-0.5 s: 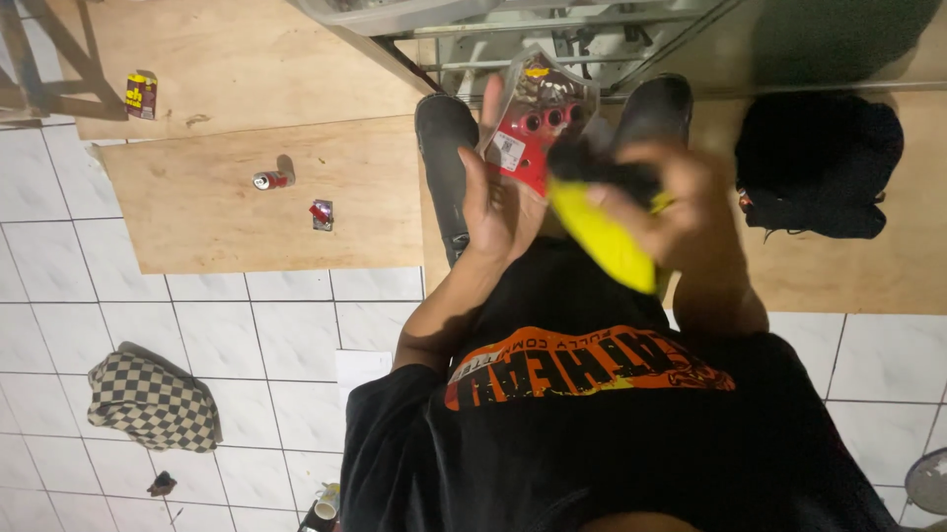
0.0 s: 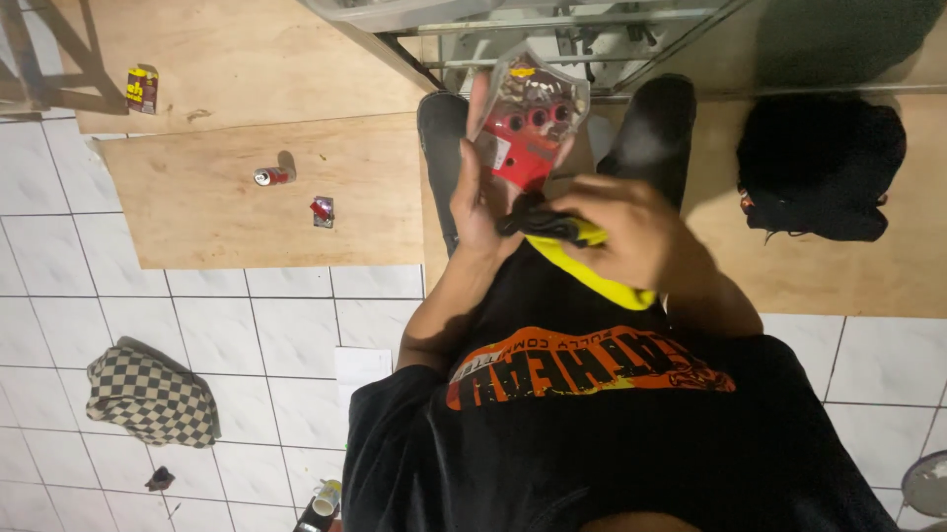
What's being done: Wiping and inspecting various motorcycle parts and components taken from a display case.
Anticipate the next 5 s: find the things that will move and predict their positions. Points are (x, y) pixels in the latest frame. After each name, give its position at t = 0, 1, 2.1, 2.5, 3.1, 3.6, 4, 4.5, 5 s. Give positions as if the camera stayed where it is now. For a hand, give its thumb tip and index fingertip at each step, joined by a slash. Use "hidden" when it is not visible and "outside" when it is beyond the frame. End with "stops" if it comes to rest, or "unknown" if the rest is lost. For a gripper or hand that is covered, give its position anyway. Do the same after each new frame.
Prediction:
red and clear parts packet: (531, 121) (516, 159) (516, 145) (549, 127) (556, 118) (591, 195) (560, 210) (518, 175) (502, 107)
yellow and black cloth: (580, 251) (642, 129) (636, 191) (592, 259) (594, 203) (613, 158) (614, 195) (622, 201) (581, 172)
left hand: (458, 142)/(483, 77) (461, 159)/(486, 105) (463, 142)/(491, 92) (490, 141)/(502, 76) (462, 148)/(524, 81) (526, 167)/(570, 165) (573, 216)/(574, 213) (508, 173)/(515, 149) (445, 138)/(488, 92)
right hand: (564, 247)/(554, 211) (623, 199)/(614, 170) (628, 182)/(626, 154) (574, 225)/(580, 188) (582, 209)/(582, 174) (653, 151)/(618, 136) (653, 186)/(600, 167) (639, 190)/(612, 163) (590, 153)/(612, 137)

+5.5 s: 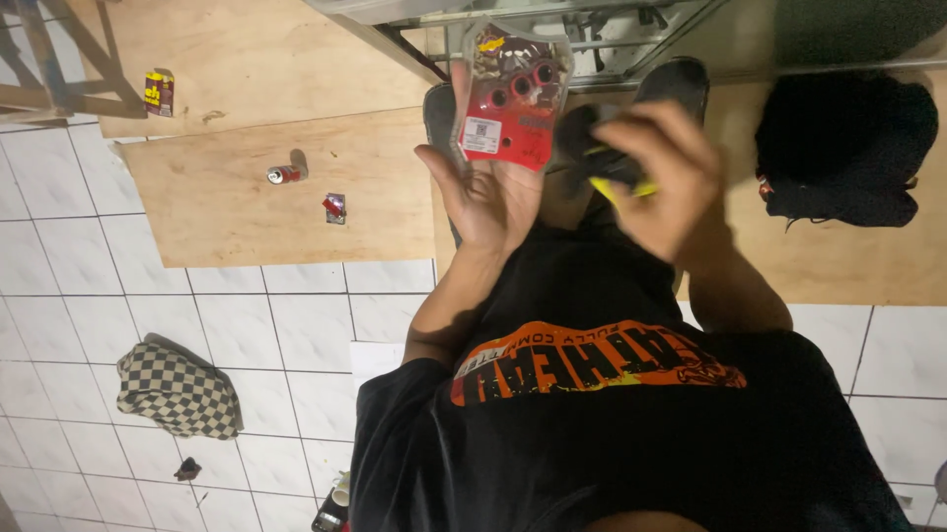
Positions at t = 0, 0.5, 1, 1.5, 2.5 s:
red and clear parts packet: (512, 98) (522, 157) (501, 161) (527, 158) (490, 126)
yellow and black cloth: (599, 160) (547, 167) (547, 177) (614, 96) (602, 102)
left hand: (412, 146)/(460, 64) (488, 175)/(534, 140) (470, 148)/(526, 111) (463, 146)/(510, 112) (422, 143)/(458, 84)
right hand: (614, 169)/(613, 128) (539, 167)/(534, 118) (538, 244)/(508, 245) (603, 150)/(588, 137) (580, 166)/(579, 150)

